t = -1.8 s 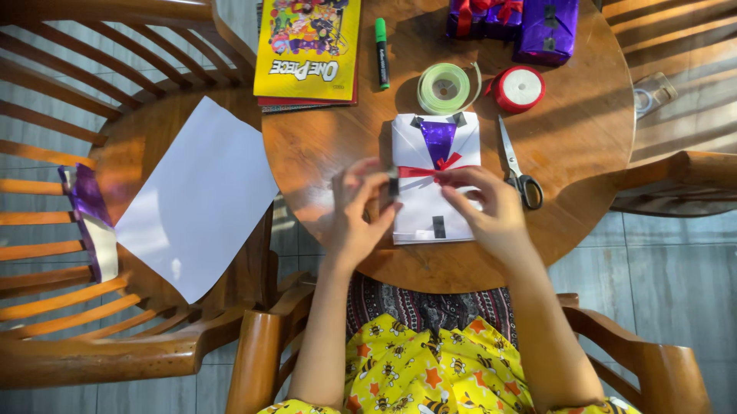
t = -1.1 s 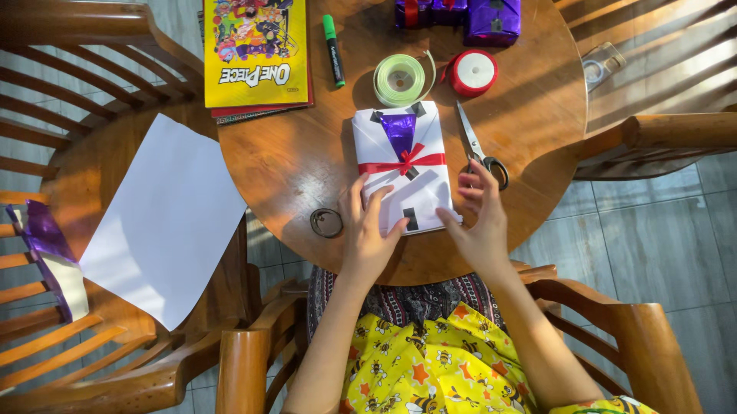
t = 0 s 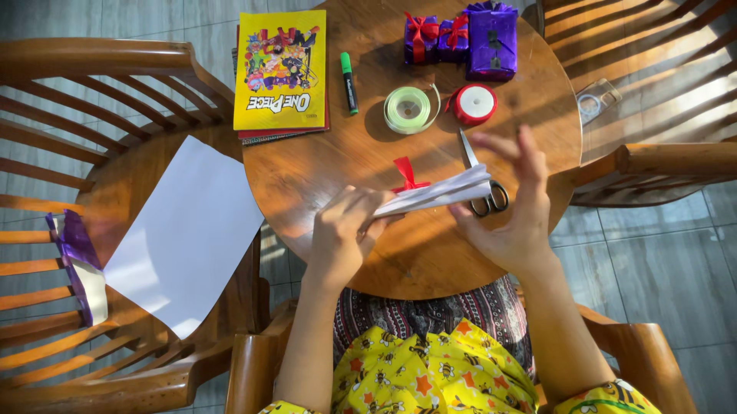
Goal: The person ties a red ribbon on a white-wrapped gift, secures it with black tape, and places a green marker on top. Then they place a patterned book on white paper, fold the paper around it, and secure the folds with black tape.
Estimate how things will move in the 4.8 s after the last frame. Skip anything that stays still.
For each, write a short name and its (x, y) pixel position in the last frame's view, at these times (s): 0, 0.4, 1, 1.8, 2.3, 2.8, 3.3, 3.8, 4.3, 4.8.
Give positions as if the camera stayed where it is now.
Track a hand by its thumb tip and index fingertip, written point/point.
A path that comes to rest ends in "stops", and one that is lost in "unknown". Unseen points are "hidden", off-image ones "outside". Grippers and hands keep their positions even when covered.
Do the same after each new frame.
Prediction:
white-wrapped gift with red bow: (428, 193) (421, 204) (431, 182) (411, 159) (405, 164) (388, 169) (409, 166) (422, 160) stops
strip of black tape: (479, 153) (451, 136) (454, 140) (459, 105) (428, 111) (412, 124) (429, 162) (437, 157) stops
left hand: (385, 216)/(390, 191) (402, 216)/(413, 184) (419, 200)/(423, 190) (413, 167)/(414, 146) (416, 174)/(408, 156) (400, 177)/(393, 158) (421, 184)/(413, 153) (441, 168)/(429, 141) (439, 167)/(430, 146) (409, 159)/(428, 148)
right hand: (455, 202)/(518, 131) (440, 213)/(467, 158) (444, 189)/(471, 163) (440, 168)/(477, 114) (413, 154)/(444, 109) (407, 164)/(428, 125) (438, 155)/(447, 145) (442, 151)/(458, 148) stops

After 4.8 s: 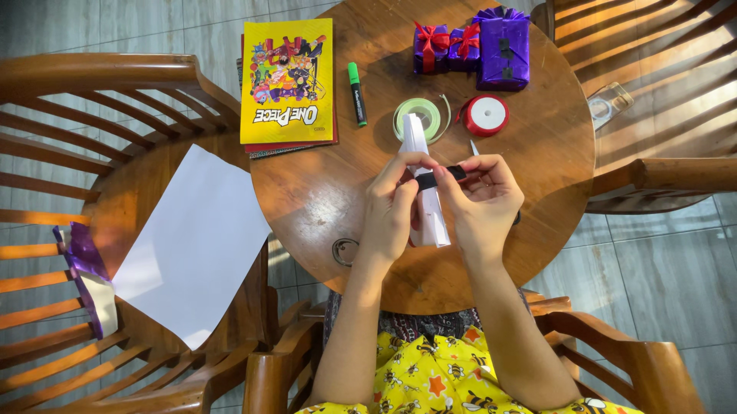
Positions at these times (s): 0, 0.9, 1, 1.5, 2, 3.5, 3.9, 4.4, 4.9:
white-wrapped gift with red bow: (424, 181) (397, 183) (389, 183) (380, 184) (389, 183) (409, 185) (420, 230) stops
strip of black tape: (440, 177) (414, 181) (408, 181) (381, 185) (390, 186) hidden hidden hidden hidden
left hand: (410, 179)/(429, 168) (400, 177)/(402, 172) (395, 177)/(395, 172) (393, 182)/(381, 174) (374, 174)/(391, 172) (377, 213)/(372, 198) (397, 219)/(388, 211) (407, 224)/(400, 192) (382, 186)/(377, 171)
right hand: (443, 171)/(463, 167) (429, 172)/(436, 172) (422, 174)/(430, 173) (401, 181)/(402, 184) (410, 181)/(420, 181) (493, 224)/(473, 205) (468, 219)/(460, 204) (419, 236)/(438, 198) (429, 212)/(436, 188)

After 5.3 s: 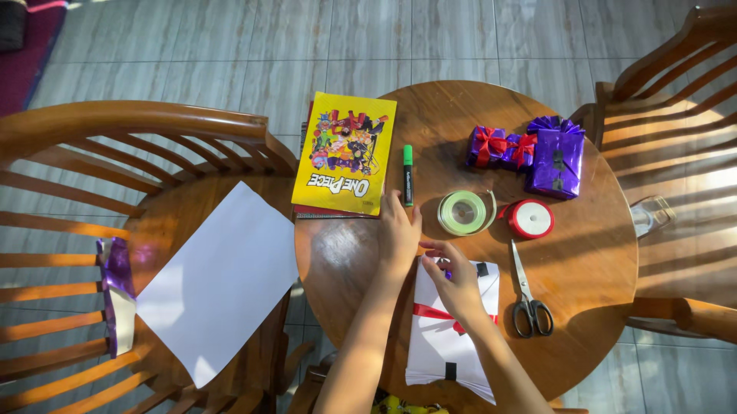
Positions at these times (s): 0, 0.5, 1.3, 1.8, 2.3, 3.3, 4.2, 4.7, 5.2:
white-wrapped gift with red bow: (454, 325) (454, 325) (467, 330) (469, 332) (467, 324) (465, 325) (461, 320) (457, 317) (455, 320)
green marker: (408, 175) (434, 202) (496, 286) (469, 277) (457, 283) (457, 294) stops
left hand: (416, 207)/(399, 194) (426, 234)/(415, 228) (441, 298)/(446, 295) (439, 293)/(442, 278) (440, 293)/(440, 283) (429, 297)/(428, 279) (444, 250)/(424, 248) (443, 250)/(424, 248) (446, 338)/(437, 301)
right hand: (425, 259)/(423, 246) (474, 246)/(467, 234) (491, 279)/(511, 259) (461, 271)/(486, 244) (455, 272)/(466, 254) (489, 266)/(495, 248) (493, 292)/(487, 261) (472, 271)/(474, 270) (468, 352)/(482, 316)

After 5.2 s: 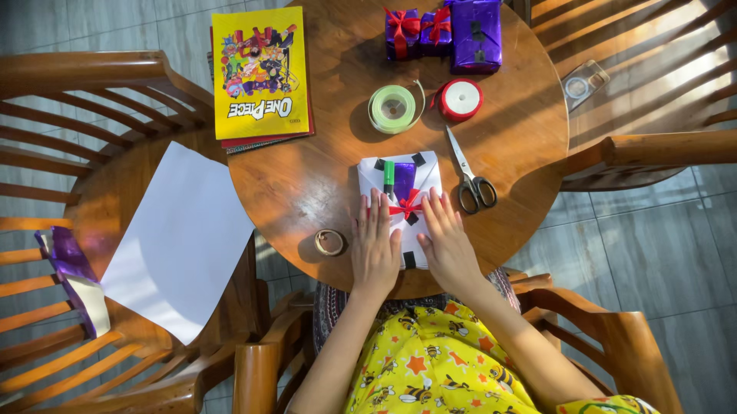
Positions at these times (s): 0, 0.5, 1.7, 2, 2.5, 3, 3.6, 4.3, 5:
white-wrapped gift with red bow: (403, 209) (409, 211) (408, 170) (409, 171) (482, 151) (553, 125) (564, 86) (537, 38) (527, 34)
green marker: (388, 178) (388, 178) (400, 136) (383, 141) (460, 103) (547, 75) (558, 37) outside outside
large purple foil gift: (476, 33) (476, 33) (476, 33) (476, 33) (476, 33) (476, 33) (468, 21) (471, 16) (462, 18)
left hand: (398, 227)/(381, 193) (389, 222)/(374, 193) (363, 172)/(370, 155) (366, 189)/(373, 174) (435, 153)/(441, 145) (483, 98)/(478, 71) (487, 64)/(473, 22) (484, 86)/(473, 42) (398, 155)/(404, 146)
right hand: (420, 235)/(426, 198) (442, 214)/(443, 193) (448, 191)/(441, 170) (459, 175)/(449, 159) (498, 205)/(494, 191) (537, 175)/(539, 169) (545, 137)/(548, 133) (530, 83)/(523, 94) (412, 195)/(411, 185)

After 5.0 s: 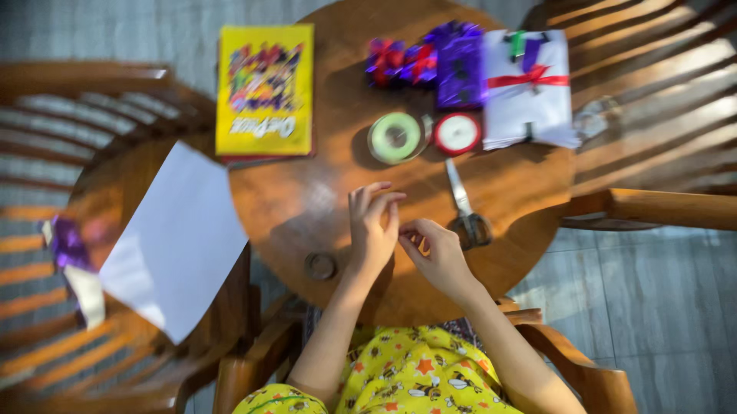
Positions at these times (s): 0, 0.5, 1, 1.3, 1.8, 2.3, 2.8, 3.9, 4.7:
black tape roll: (320, 267) (339, 245) (502, 198) (531, 194) (554, 202) stops
white paper sheet: (175, 239) (175, 239) (175, 239) (175, 239) (175, 239) (175, 239) (175, 239) (184, 244) (217, 209)
left hand: (393, 203)/(400, 195) (308, 243)/(313, 236) (446, 218)/(453, 217) (477, 228)/(475, 200) (490, 213)/(492, 184) (425, 240)/(420, 234) (235, 297)/(229, 298) (229, 283)/(230, 283) (196, 239)/(194, 238)
right hand: (404, 242)/(404, 232) (329, 266)/(331, 231) (493, 214)/(523, 198) (526, 208)/(555, 190) (493, 232)/(504, 219) (442, 238)/(443, 227) (260, 284)/(253, 274) (233, 287)/(232, 278) (251, 206)/(241, 183)

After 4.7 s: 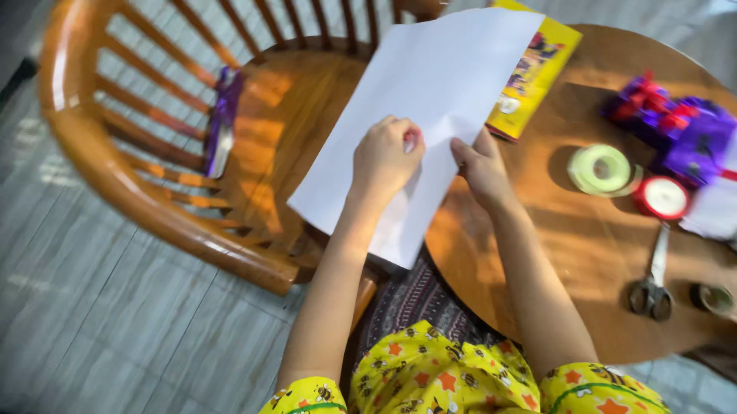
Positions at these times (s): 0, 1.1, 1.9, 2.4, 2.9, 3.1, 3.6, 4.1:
white paper sheet: (415, 132) (559, 255) (649, 276) (556, 267) (521, 264) (517, 272) stops
left hand: (419, 140)/(414, 139) (516, 211)/(521, 185) (585, 179)/(586, 112) (480, 186)/(464, 188) (501, 233)/(510, 207) (533, 253)/(545, 221) (539, 252)/(547, 218) (588, 204)/(614, 180)
right hand: (456, 143)/(456, 121) (649, 298)/(682, 283) outside (643, 242)/(649, 226) (529, 254)/(555, 226) (537, 262)/(562, 237) (578, 193)/(604, 179) (625, 212)/(646, 196)

